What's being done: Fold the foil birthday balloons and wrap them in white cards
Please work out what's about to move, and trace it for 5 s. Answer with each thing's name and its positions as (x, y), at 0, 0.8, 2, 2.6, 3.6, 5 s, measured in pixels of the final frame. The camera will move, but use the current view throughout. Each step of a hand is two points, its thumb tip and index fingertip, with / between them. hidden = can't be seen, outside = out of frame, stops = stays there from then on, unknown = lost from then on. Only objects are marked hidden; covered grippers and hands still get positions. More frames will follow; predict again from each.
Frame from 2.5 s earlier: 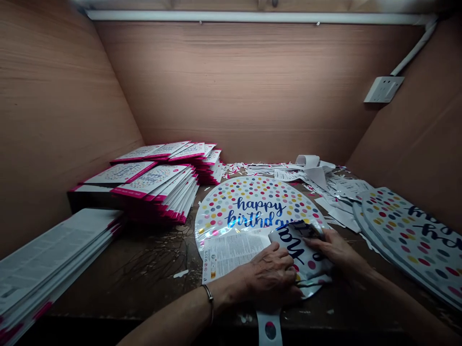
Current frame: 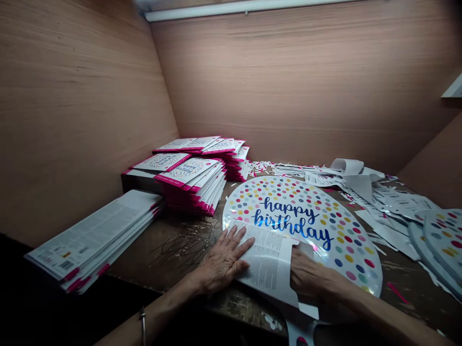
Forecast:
white card sleeve with pink edges: (260, 259) (287, 265) (286, 266) (283, 263) (303, 274) (291, 260)
right hand: (273, 266)/(263, 253) (329, 283)/(318, 285) (334, 287)/(334, 297) (339, 301)/(325, 293) unknown

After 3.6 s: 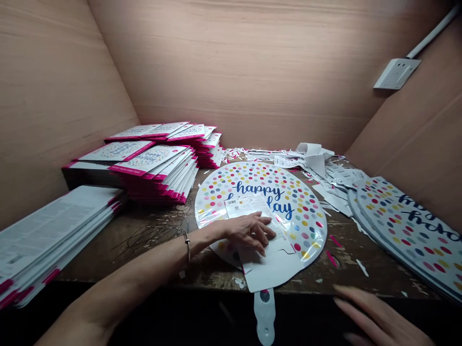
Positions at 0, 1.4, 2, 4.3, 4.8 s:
white card sleeve with pink edges: (261, 240) (254, 232) (257, 248) (215, 177) (126, 128)
left hand: (271, 250)/(263, 254) (238, 294)/(258, 271) (280, 288)/(279, 284) (207, 204)/(216, 188) (136, 134)/(129, 132)

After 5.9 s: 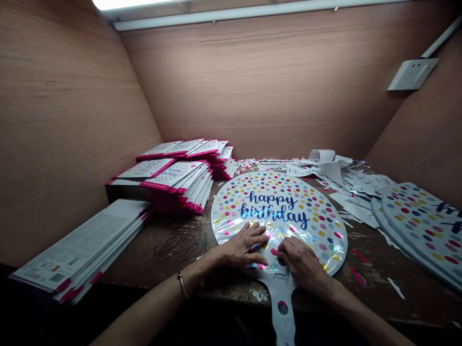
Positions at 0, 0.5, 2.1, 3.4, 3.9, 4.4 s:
polka-dot foil birthday balloon: (279, 221) (279, 221) (275, 204) (298, 100) (305, 226) (310, 239)
left hand: (268, 266)/(272, 242) (267, 264)/(271, 238) (239, 192)/(236, 195) unknown

